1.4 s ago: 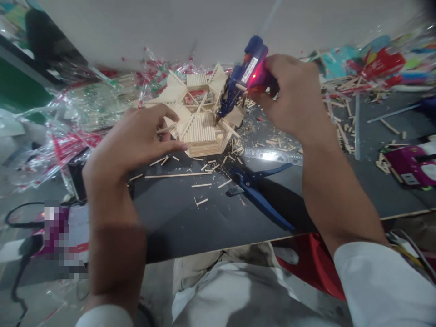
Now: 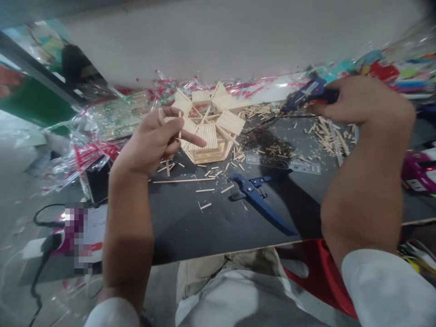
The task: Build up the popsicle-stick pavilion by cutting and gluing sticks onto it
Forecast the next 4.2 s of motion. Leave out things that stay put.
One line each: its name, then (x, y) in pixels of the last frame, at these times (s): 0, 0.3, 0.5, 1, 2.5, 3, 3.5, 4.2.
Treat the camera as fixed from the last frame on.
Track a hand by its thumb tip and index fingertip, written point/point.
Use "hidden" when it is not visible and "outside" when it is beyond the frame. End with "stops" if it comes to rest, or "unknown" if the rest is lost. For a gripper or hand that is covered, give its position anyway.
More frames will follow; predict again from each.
blue hot glue gun: (310, 94) (300, 130) stops
short wooden stick piece: (180, 125) (176, 125) (206, 114) (205, 116) (217, 135) (218, 137) (217, 137) hidden
left hand: (191, 115)/(188, 112) (198, 119)/(197, 132) (212, 135)/(209, 141) (213, 134)/(211, 144) (210, 150)/(212, 135) (210, 150)/(216, 135) (212, 149)/(215, 131) (214, 137)/(209, 126)
right hand: (298, 110)/(319, 105) (286, 116)/(296, 111) (228, 137)/(227, 115) (213, 148)/(204, 133) (219, 145)/(211, 134) (225, 146)/(218, 137) (223, 145)/(220, 139) (219, 146)/(217, 137)

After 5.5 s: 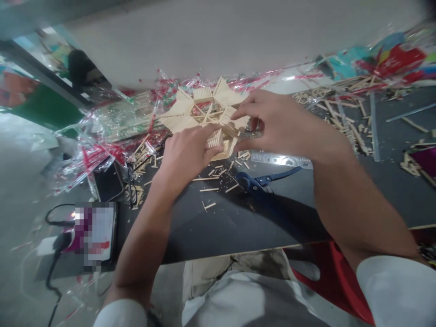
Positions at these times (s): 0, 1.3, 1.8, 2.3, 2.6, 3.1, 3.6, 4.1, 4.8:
long wooden stick: hidden hidden (255, 152) (239, 164) (234, 160) (229, 153) stops
left hand: (220, 147)/(219, 128) (247, 172)/(250, 179) (256, 152)/(262, 164) (241, 150)/(247, 158) (235, 147)/(241, 153) (232, 135)/(241, 150) (232, 138)/(236, 154) (231, 146)/(236, 154) (232, 150)/(235, 154)
right hand: (232, 149)/(228, 125) (225, 122)/(227, 118) (232, 110)/(231, 122) unknown

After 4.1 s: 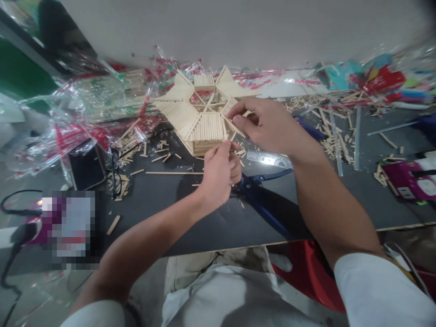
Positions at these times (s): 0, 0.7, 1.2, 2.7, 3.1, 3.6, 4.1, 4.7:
long wooden stick: (227, 145) (226, 146) (226, 150) (226, 150) (227, 149) (226, 149) (225, 150) (227, 167)
left hand: (230, 141)/(236, 150) (230, 145)/(234, 149) (227, 146)/(230, 145) (226, 142)/(232, 142) (227, 142)/(233, 142) (226, 141)/(233, 141) (225, 144)/(231, 143) (226, 170)/(224, 166)
right hand: (233, 121)/(229, 124) (234, 120)/(230, 124) (234, 120)/(228, 124) (231, 122)/(228, 126) (231, 124)/(228, 125) (234, 124)/(228, 126) (243, 119)/(238, 114) (258, 206)/(263, 175)

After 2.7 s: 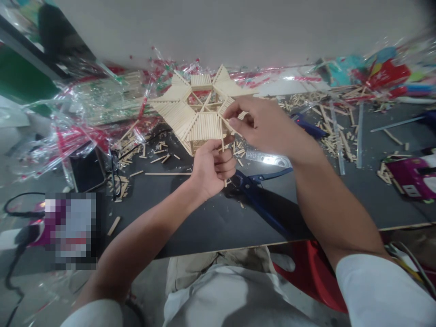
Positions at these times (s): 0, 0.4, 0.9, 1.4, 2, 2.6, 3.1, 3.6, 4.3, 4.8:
blue cutting pliers: (255, 190) (255, 190) (255, 190) (255, 190) (257, 192) (243, 195) (235, 192) (235, 191) (236, 215) (235, 208)
long wooden stick: (223, 150) (224, 149) (223, 149) (222, 150) (225, 167) (222, 166) (225, 167) (224, 170) (225, 207) (223, 200)
left hand: (223, 143)/(228, 142) (224, 142)/(230, 142) (224, 141)/(230, 141) (223, 144)/(228, 144) (224, 170)/(222, 167) (217, 169)/(218, 165) (220, 170)/(219, 162) (221, 177)/(215, 164) (221, 217)/(206, 191) (218, 213)/(210, 195)
right hand: (227, 122)/(225, 126) (227, 124)/(224, 125) (230, 124)/(225, 126) (240, 119)/(234, 114) (257, 206)/(263, 174) (254, 200)/(262, 215) (241, 198)/(248, 212) (233, 197)/(246, 210) (241, 225)/(263, 246) (240, 220)/(253, 227)

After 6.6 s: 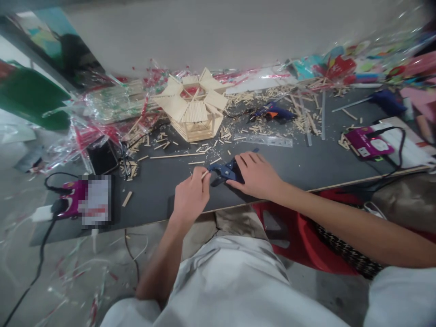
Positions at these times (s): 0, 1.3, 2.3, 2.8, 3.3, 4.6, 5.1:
blue hot glue gun: (277, 111) (277, 111) (251, 87) (233, 71) (224, 79) (225, 77) (227, 72)
long wooden stick: (206, 174) hidden (153, 99) (164, 107) (169, 109) stops
left hand: (205, 175)/(204, 174) (222, 129)/(220, 109) (171, 107)/(165, 89) (177, 116)/(173, 98) (183, 117)/(179, 103) (185, 114)/(182, 105) (184, 113)/(181, 105)
right hand: (227, 178)/(236, 160) (218, 105)/(225, 112) unknown

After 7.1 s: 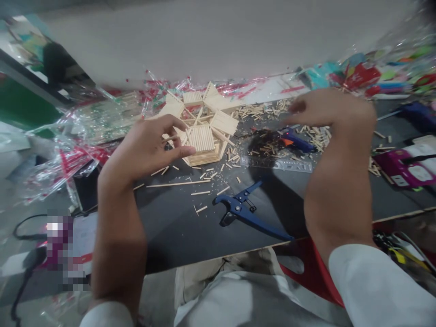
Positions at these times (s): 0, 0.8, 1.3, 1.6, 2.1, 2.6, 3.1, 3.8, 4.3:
long wooden stick: (170, 139) (177, 127) (177, 122) (184, 126) (188, 126) (193, 131) hidden hidden hidden
short wooden stick piece: hidden (203, 130) (205, 118) (210, 128) (212, 136) (212, 138) stops
left hand: (193, 148)/(188, 134) (216, 142)/(207, 129) (220, 131)/(201, 121) (209, 131)/(204, 126) (203, 132)/(201, 129) (205, 136)/(205, 138) (204, 140)/(209, 139) (204, 144)/(211, 146) (203, 143)/(209, 135)
right hand: (279, 122)/(289, 117) (201, 141)/(195, 145) (209, 150)/(195, 126) (218, 147)/(207, 133) (220, 147)/(216, 139) (219, 147)/(211, 137) (216, 143)/(215, 141) (217, 144)/(214, 140) (219, 146)/(216, 141)

